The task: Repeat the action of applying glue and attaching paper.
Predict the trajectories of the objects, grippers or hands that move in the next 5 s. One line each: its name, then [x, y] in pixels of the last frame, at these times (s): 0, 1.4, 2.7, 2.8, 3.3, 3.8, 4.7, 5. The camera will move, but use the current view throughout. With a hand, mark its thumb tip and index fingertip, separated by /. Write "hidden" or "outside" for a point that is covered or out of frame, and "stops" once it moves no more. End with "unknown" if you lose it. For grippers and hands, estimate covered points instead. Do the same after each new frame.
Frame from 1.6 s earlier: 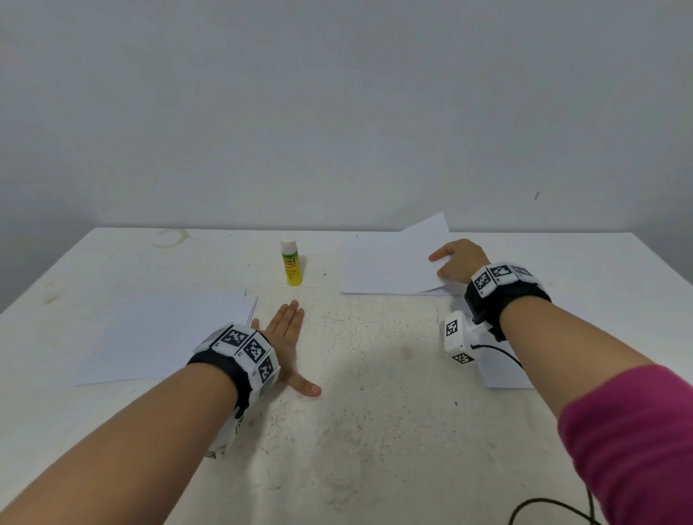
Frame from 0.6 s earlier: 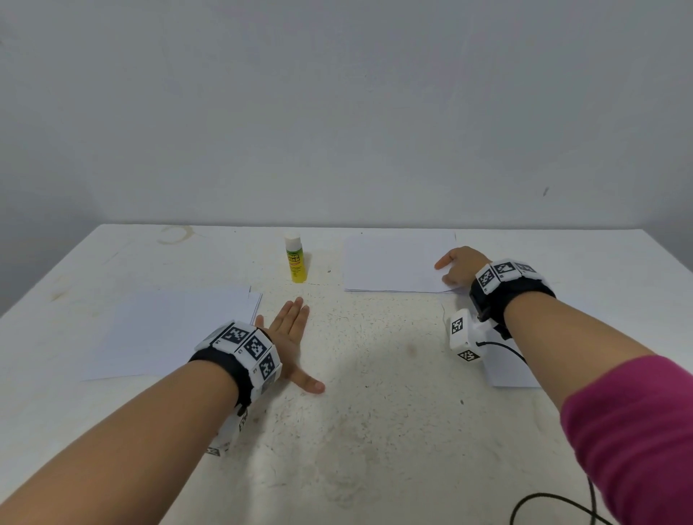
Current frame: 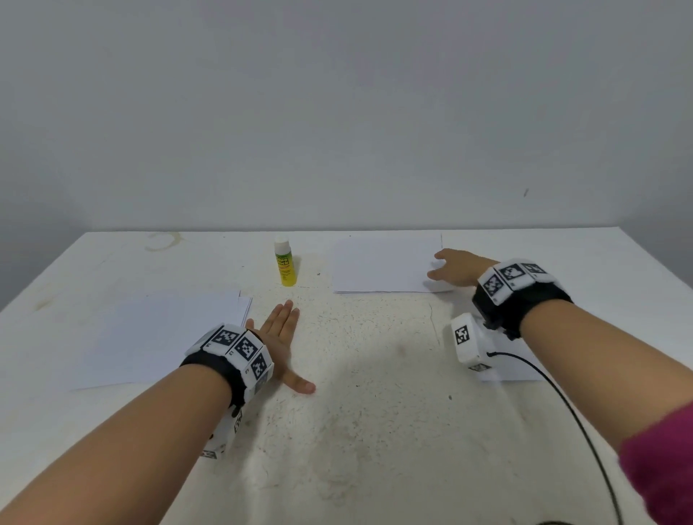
yellow glue stick: [285, 263] [285, 263] [285, 263] [285, 263] [285, 263] [285, 263] [361, 262] [393, 274]
white paper sheet: [162, 336] [149, 334] [320, 338] [322, 337] [332, 348] [333, 344] [333, 344] [339, 343]
left hand: [314, 390]/[292, 309] [236, 343]/[198, 297] [372, 361]/[339, 349] [382, 365]/[341, 356] [361, 365]/[343, 343] [334, 375]/[347, 327] [341, 373]/[344, 320] [355, 373]/[346, 323]
right hand: [429, 270]/[438, 252] [434, 409]/[469, 314] [438, 403]/[470, 312] [435, 391]/[470, 312] [442, 313]/[482, 336] [338, 269]/[347, 269] [356, 268]/[354, 253] [388, 279]/[390, 266]

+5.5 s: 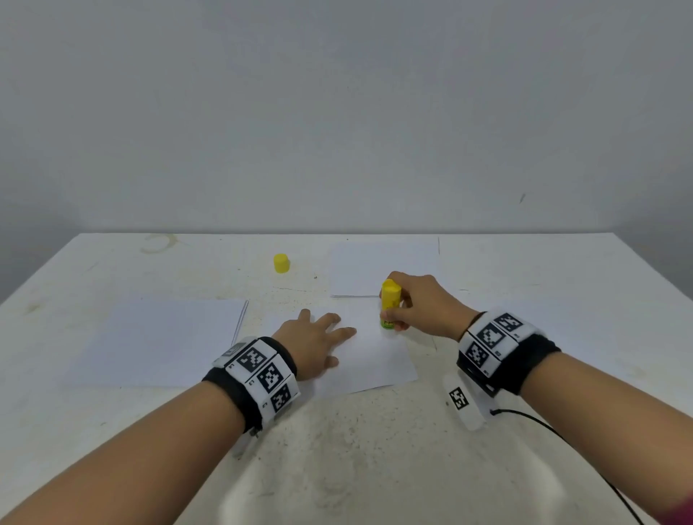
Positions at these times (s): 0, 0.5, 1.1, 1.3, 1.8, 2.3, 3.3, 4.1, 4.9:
yellow glue stick: [390, 305] [411, 323] [379, 283] [355, 287] [392, 332] [429, 368] [395, 316] [437, 293] [352, 287]
white paper sheet: [336, 353] [328, 366] [352, 378] [352, 379] [356, 380] [359, 384] [336, 369] [325, 383] [365, 378]
left hand: [339, 356]/[354, 324] [332, 370]/[346, 331] [346, 381]/[341, 334] [346, 380]/[342, 333] [338, 373]/[345, 330] [328, 367]/[352, 332] [336, 378]/[366, 336] [343, 404]/[339, 336] [353, 378]/[335, 333]
right hand: [382, 313]/[389, 302] [403, 332]/[410, 320] [369, 284]/[378, 271] [346, 292]/[352, 277] [385, 342]/[383, 325] [425, 378]/[415, 365] [387, 322]/[393, 308] [429, 291]/[438, 284] [344, 294]/[350, 280]

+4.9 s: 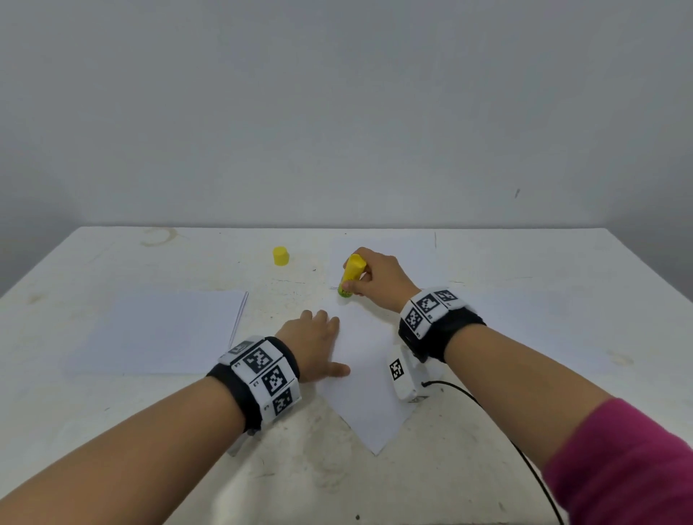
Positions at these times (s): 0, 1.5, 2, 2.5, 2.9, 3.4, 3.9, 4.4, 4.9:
yellow glue stick: [351, 277] [404, 248] [296, 256] [287, 257] stops
white paper sheet: [363, 366] [355, 346] [359, 343] [359, 343] [359, 343] [359, 343] [359, 343] hidden hidden
white paper sheet: [531, 327] [531, 327] [531, 327] [531, 327] [531, 327] [531, 327] [526, 304] [373, 332] [373, 336]
left hand: [351, 366]/[334, 323] [323, 367]/[304, 313] [315, 372]/[306, 309] [324, 380]/[303, 308] [314, 377]/[300, 312] [316, 378]/[299, 304] [321, 380]/[302, 311] stops
right hand: [343, 284]/[348, 271] [410, 239]/[398, 247] [292, 262]/[299, 247] [285, 271]/[300, 245] [394, 309]/[403, 264] [474, 369]/[492, 306] [516, 300]/[511, 276] [330, 336]/[346, 309] [314, 341]/[340, 313]

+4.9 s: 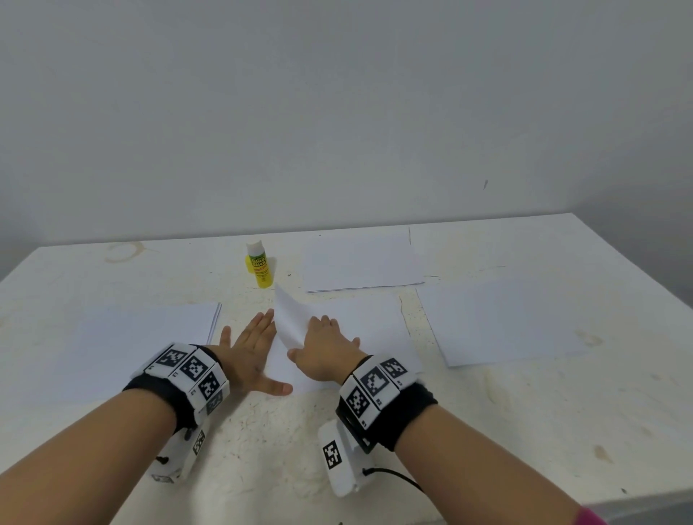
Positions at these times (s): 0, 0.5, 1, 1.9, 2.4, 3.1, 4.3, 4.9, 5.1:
left hand: [299, 386]/[279, 317] [299, 386]/[276, 317] [299, 387]/[277, 316] [282, 378]/[254, 317] [275, 380]/[256, 318] [287, 376]/[276, 315] stops
right hand: [291, 348]/[316, 317] [293, 351]/[321, 315] [292, 352]/[321, 313] [287, 358]/[305, 328] [300, 381]/[304, 328] [296, 383]/[306, 331] [295, 361]/[328, 313] [383, 375]/[390, 292] [391, 376]/[389, 288]

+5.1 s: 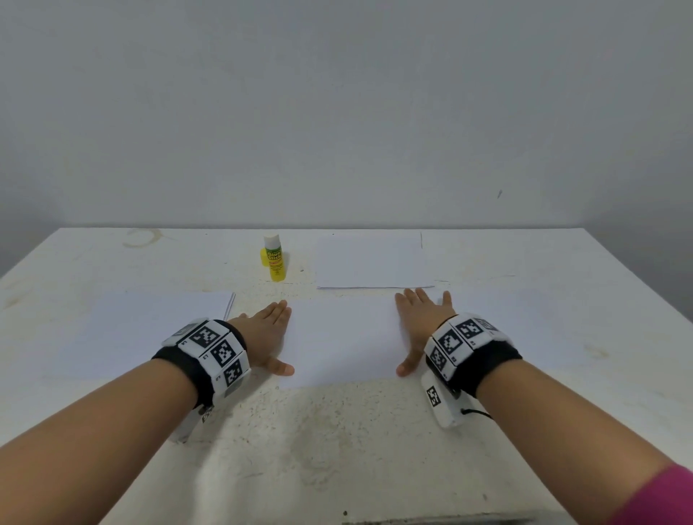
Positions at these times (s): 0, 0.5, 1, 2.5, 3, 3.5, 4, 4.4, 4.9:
left hand: [296, 372]/[283, 308] [296, 370]/[281, 306] [307, 371]/[285, 306] [299, 376]/[283, 308] [293, 376]/[282, 308] [297, 377]/[283, 309] [294, 382]/[283, 309] [291, 384]/[283, 308] [301, 391]/[285, 305]
right hand: [398, 375]/[400, 289] [334, 360]/[330, 309] [402, 314]/[393, 299] [451, 378]/[411, 373] [306, 354]/[298, 308] [403, 337]/[401, 299] [411, 375]/[383, 295] [408, 374]/[391, 279] [395, 332]/[395, 281]

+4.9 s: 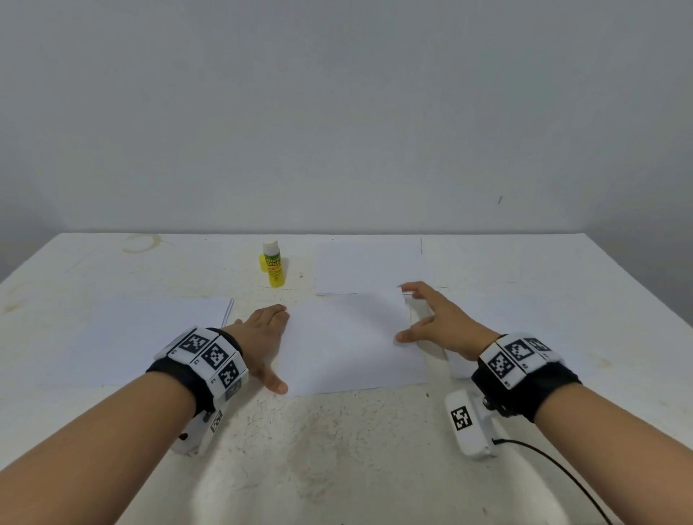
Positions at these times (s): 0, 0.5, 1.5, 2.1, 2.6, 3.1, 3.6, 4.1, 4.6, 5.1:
white paper sheet: [350, 343] [349, 343] [379, 245] [368, 262] [368, 265] stops
right hand: [394, 340]/[394, 288] [395, 347]/[381, 328] [436, 252]/[413, 239] [419, 255]/[401, 251] [416, 267]/[402, 261] [403, 281]/[402, 266] [403, 299]/[422, 275] [417, 388]/[452, 313] [417, 401]/[451, 313] [416, 400]/[451, 312]

